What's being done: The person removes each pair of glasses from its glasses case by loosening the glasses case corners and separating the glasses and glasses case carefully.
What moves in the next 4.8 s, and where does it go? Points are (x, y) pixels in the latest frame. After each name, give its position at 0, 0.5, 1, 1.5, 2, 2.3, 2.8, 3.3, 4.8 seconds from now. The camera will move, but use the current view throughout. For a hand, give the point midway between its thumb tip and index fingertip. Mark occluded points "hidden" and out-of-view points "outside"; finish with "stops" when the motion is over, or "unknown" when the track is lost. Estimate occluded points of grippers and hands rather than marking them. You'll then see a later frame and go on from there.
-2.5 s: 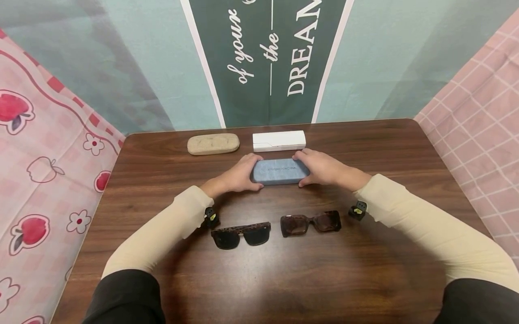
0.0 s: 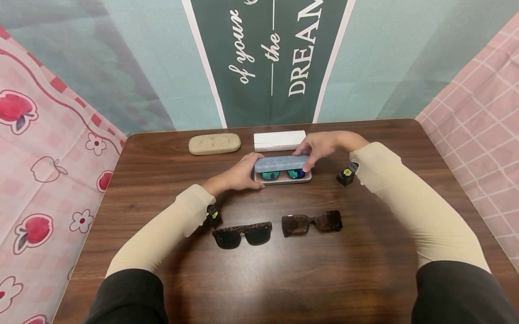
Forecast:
right hand: (305, 163) (306, 156) (307, 153) (306, 154) (307, 153) (308, 153) (311, 154) (308, 160) (291, 170)

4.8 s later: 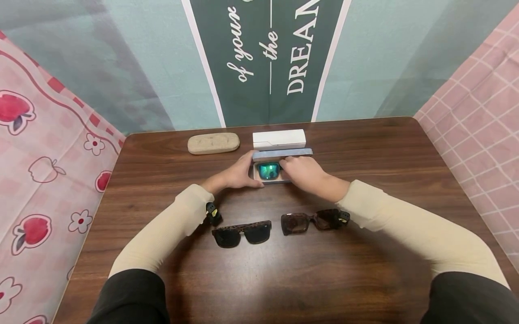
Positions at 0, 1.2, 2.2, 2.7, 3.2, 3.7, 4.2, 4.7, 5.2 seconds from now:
sunglasses with blue-green mirrored lenses: (281, 170) (280, 170) (281, 168) (284, 169) (287, 175) (292, 185) (296, 194) (298, 199) (298, 200)
right hand: (290, 168) (288, 165) (290, 167) (293, 168) (296, 174) (302, 183) (308, 190) (310, 196) (309, 198)

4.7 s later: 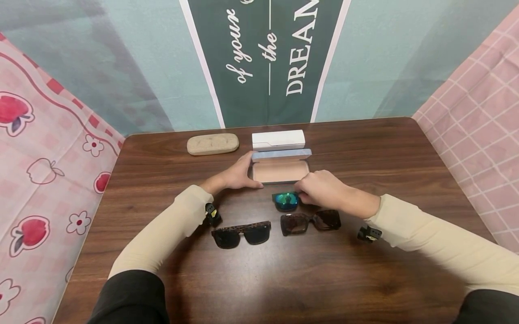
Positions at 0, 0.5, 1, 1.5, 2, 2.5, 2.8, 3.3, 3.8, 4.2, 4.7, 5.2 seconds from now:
right hand: (311, 196) (311, 198) (307, 199) (305, 198) (306, 189) (303, 174) (303, 165) (307, 152) (310, 145) (311, 147) (310, 146) (308, 151)

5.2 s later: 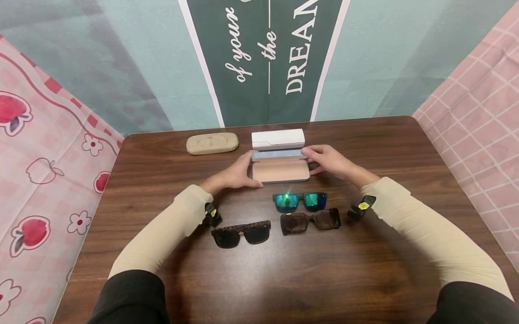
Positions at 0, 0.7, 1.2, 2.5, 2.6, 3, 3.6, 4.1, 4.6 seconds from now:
right hand: (308, 150) (308, 154) (307, 155) (304, 165) (304, 165) (304, 166) (305, 166) (304, 168) (312, 165)

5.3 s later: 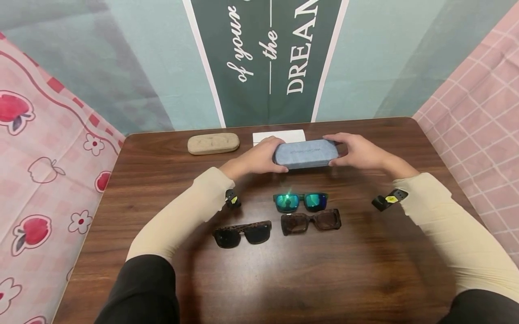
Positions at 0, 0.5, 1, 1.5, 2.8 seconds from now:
blue glasses case: (306, 154) (318, 144) (331, 138) (341, 137) (342, 139)
left hand: (292, 157) (304, 145) (317, 137) (328, 135) (330, 138)
right hand: (334, 150) (346, 140) (358, 133) (366, 132) (368, 134)

